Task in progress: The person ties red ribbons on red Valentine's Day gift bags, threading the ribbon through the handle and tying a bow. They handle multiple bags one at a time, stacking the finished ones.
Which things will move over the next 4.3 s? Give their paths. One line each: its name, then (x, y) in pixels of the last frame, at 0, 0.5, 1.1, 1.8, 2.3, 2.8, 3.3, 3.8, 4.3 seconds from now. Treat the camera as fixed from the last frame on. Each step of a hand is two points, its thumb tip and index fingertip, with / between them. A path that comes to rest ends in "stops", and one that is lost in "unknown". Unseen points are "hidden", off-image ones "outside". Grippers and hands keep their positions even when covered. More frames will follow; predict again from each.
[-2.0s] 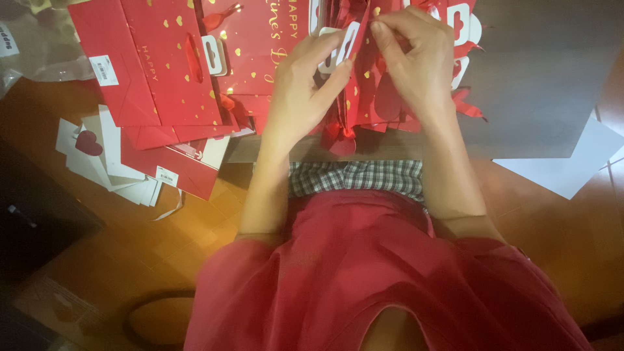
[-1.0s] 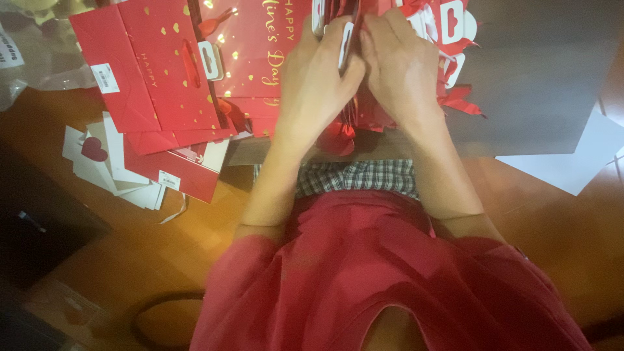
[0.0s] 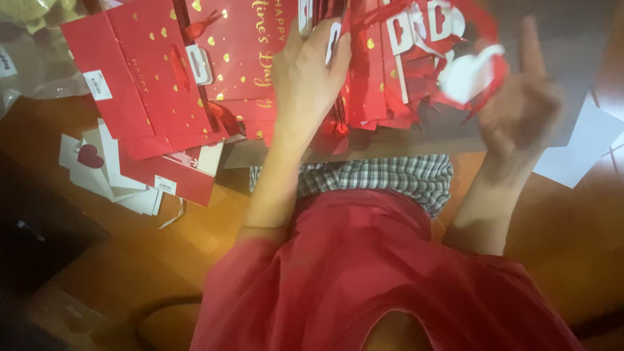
red ribbon with white heart tag: (468, 70) (417, 97) (416, 95) (424, 68) (428, 65) (411, 50) (405, 36) stops
left hand: (345, 37)/(335, 24) (345, 37)/(337, 24) (343, 38)/(335, 22) (347, 38)/(338, 21) (342, 42)/(337, 23) (337, 45)/(329, 22) (336, 48)/(338, 25) (340, 86)/(346, 27) (341, 87)/(344, 28)
right hand: (534, 81)/(525, 26) (431, 94)/(444, 84) (426, 114)/(438, 93) (422, 92)/(430, 70) (398, 96)/(389, 78) (356, 97)/(360, 78) (359, 85)/(362, 74) (358, 81)/(363, 74) (348, 93)/(356, 76)

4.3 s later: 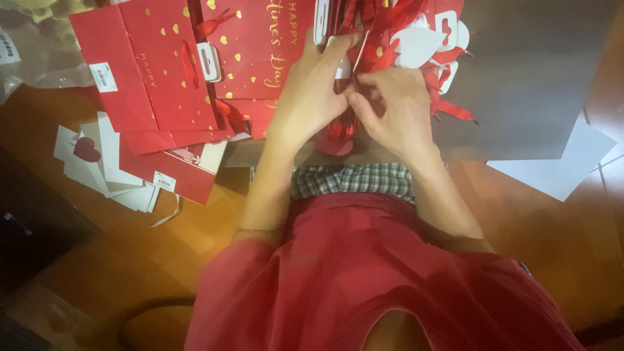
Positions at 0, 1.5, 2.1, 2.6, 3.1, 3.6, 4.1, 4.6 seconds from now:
bunch of red Valentine's gift bags: (339, 60) (332, 53) (329, 58) (343, 58) (336, 57) (341, 60) (334, 62) (327, 67)
red gift bag with gold hearts: hidden (371, 21) (370, 31) (373, 43) (365, 45) (364, 51) (354, 56) (347, 58)
left hand: (348, 91)/(355, 33) (363, 64)/outside (338, 66)/(345, 5) (350, 64)/(366, 23) (334, 75)/(348, 23) (357, 69)/(358, 23) (341, 68)/(341, 7) (336, 77)/(350, 36)
right hand: (355, 96)/(364, 80) (348, 118)/(349, 79) (350, 81)/(377, 19) (376, 94)/(390, 53) (386, 94)/(395, 46) (392, 100)/(384, 58) (370, 76)/(370, 18) (364, 114)/(364, 103)

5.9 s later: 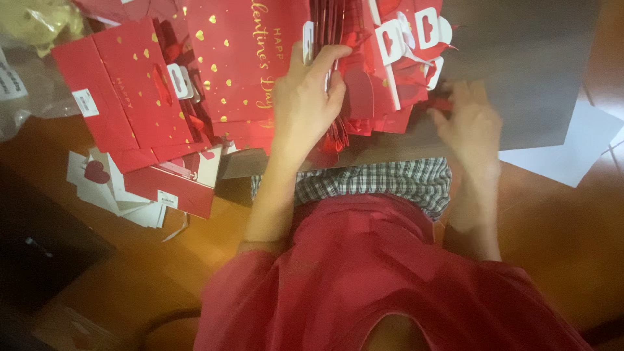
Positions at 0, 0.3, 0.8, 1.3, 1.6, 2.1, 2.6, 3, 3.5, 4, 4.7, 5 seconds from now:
bunch of red Valentine's gift bags: (327, 68) (324, 68) (319, 74) (322, 74) (328, 74) (330, 69) (325, 83) (324, 79) (331, 77) (329, 76) (325, 78) (333, 77)
red gift bag with gold hearts: hidden hidden hidden (368, 58) (368, 58) (368, 58) (368, 58) (368, 58) (366, 61) (355, 66) (347, 70) (352, 71)
left hand: (334, 74)/(342, 48) (332, 76)/(341, 52) (326, 80)/(335, 53) (342, 71)/(333, 46) (342, 53)/(325, 39) (355, 75)/(358, 13) (340, 62)/(348, 49) (341, 60)/(346, 48) (351, 70)/(349, 47) (345, 61)/(342, 29) (336, 70)/(336, 31) (338, 78)/(340, 33)
right hand: (433, 113)/(448, 93) (464, 98)/(471, 95) (382, 83)/(381, 65) (349, 126)/(341, 96) (351, 129)/(345, 99) (356, 125)/(346, 100) (356, 120)/(351, 99) (334, 151)/(338, 139) (393, 82)/(409, 45) (355, 116)/(349, 100) (360, 78)/(367, 70) (369, 96)/(376, 95)

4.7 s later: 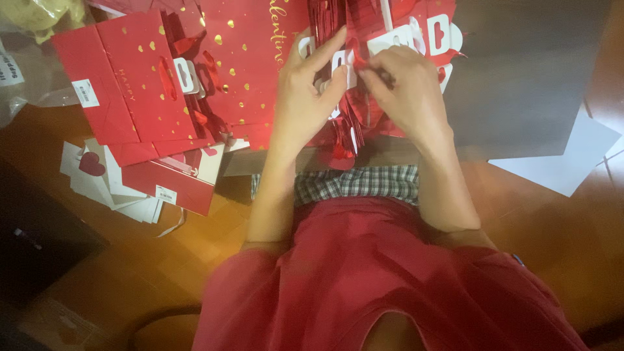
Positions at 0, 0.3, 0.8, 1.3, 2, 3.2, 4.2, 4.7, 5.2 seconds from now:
bunch of red Valentine's gift bags: (331, 76) (339, 75) (346, 75) (339, 77) (342, 76) (349, 74) (328, 73) (324, 76) (305, 82)
red and white gift bag: (385, 54) (385, 54) (385, 63) (376, 61) (377, 63) (367, 66) (346, 67) (339, 76) (325, 85)
left hand: (343, 68)/(344, 28) (344, 76)/(348, 31) (357, 63)/(363, 50) (354, 64)/(355, 14) (359, 60)/(355, 34) (361, 67)/(359, 34) (347, 76)/(332, 37) (335, 78)/(327, 40) (323, 91)/(309, 52)
right hand: (366, 77)/(373, 69) (374, 95)/(381, 95) (401, 78)/(408, 50) (359, 126)/(359, 95) (386, 107)/(385, 65) (391, 93)/(392, 76) (343, 153)/(341, 137) (378, 74)/(389, 43) (399, 63)/(408, 48)

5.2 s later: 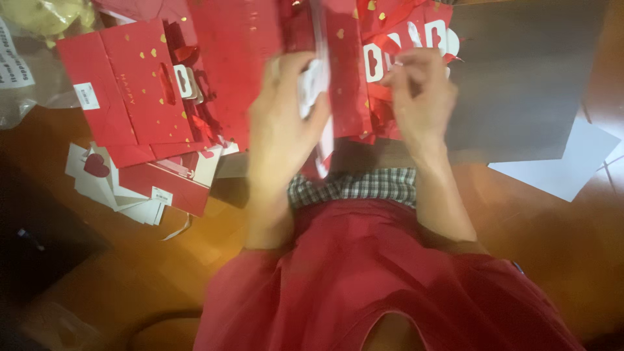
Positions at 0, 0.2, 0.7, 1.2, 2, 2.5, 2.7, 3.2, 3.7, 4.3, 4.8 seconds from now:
bunch of red Valentine's gift bags: (304, 83) (274, 83) (318, 76) (328, 75) (351, 71) (353, 70) (350, 70) (350, 71) (341, 78) (354, 73) (349, 73)
red and white gift bag: (324, 86) (298, 93) (336, 78) (348, 77) hidden hidden hidden hidden hidden hidden hidden
red gift bag with gold hearts: (346, 63) (346, 63) (354, 61) (381, 58) (380, 61) (376, 63) (371, 61) (370, 61) (359, 68) (368, 61) (364, 61)
left hand: (321, 92)/(308, 54) (293, 104)/(271, 73) (331, 88)/(325, 51) (350, 76)/(340, 35) (384, 67)/(360, 32) (366, 64)/(357, 31) (363, 69)/(358, 31) (361, 72)/(355, 37) (355, 82)/(349, 50) (364, 70)/(359, 40) (359, 73)/(355, 40)
right hand: (396, 65)/(405, 51) (395, 63)/(402, 49) (364, 73)/(374, 67) (419, 53)/(421, 51) (392, 65)/(398, 58) (397, 79)/(414, 24) (382, 74)/(381, 33) (384, 72)/(386, 67) (376, 83)/(373, 78) (424, 32)/outside (394, 59)/(389, 44)

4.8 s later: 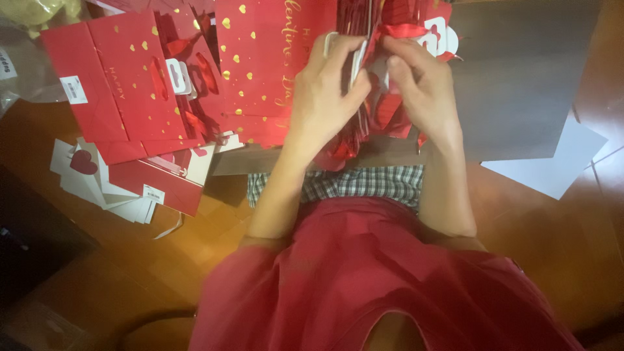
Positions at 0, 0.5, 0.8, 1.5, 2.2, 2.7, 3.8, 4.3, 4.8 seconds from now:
bunch of red Valentine's gift bags: (351, 72) (347, 74) (348, 72) (348, 74) (348, 75) (348, 76) (353, 77) (332, 81) (324, 83)
red gift bag with gold hearts: hidden hidden hidden hidden hidden hidden (376, 70) (355, 72) (347, 77)
left hand: (361, 72)/(358, 39) (357, 76)/(352, 43) (359, 73)/(353, 39) (359, 74)/(355, 41) (359, 76)/(353, 42) (360, 78)/(354, 44) (393, 62)/(363, 18) (345, 61)/outside (333, 73)/(313, 4)
right hand: (396, 60)/(390, 44) (396, 61)/(394, 73) (430, 80)/(434, 67) (426, 84)/(425, 72) (393, 88)/(388, 63) (391, 77)/(388, 53) (388, 106)/(379, 94) (412, 90)/(400, 74) (382, 72)/(394, 59)

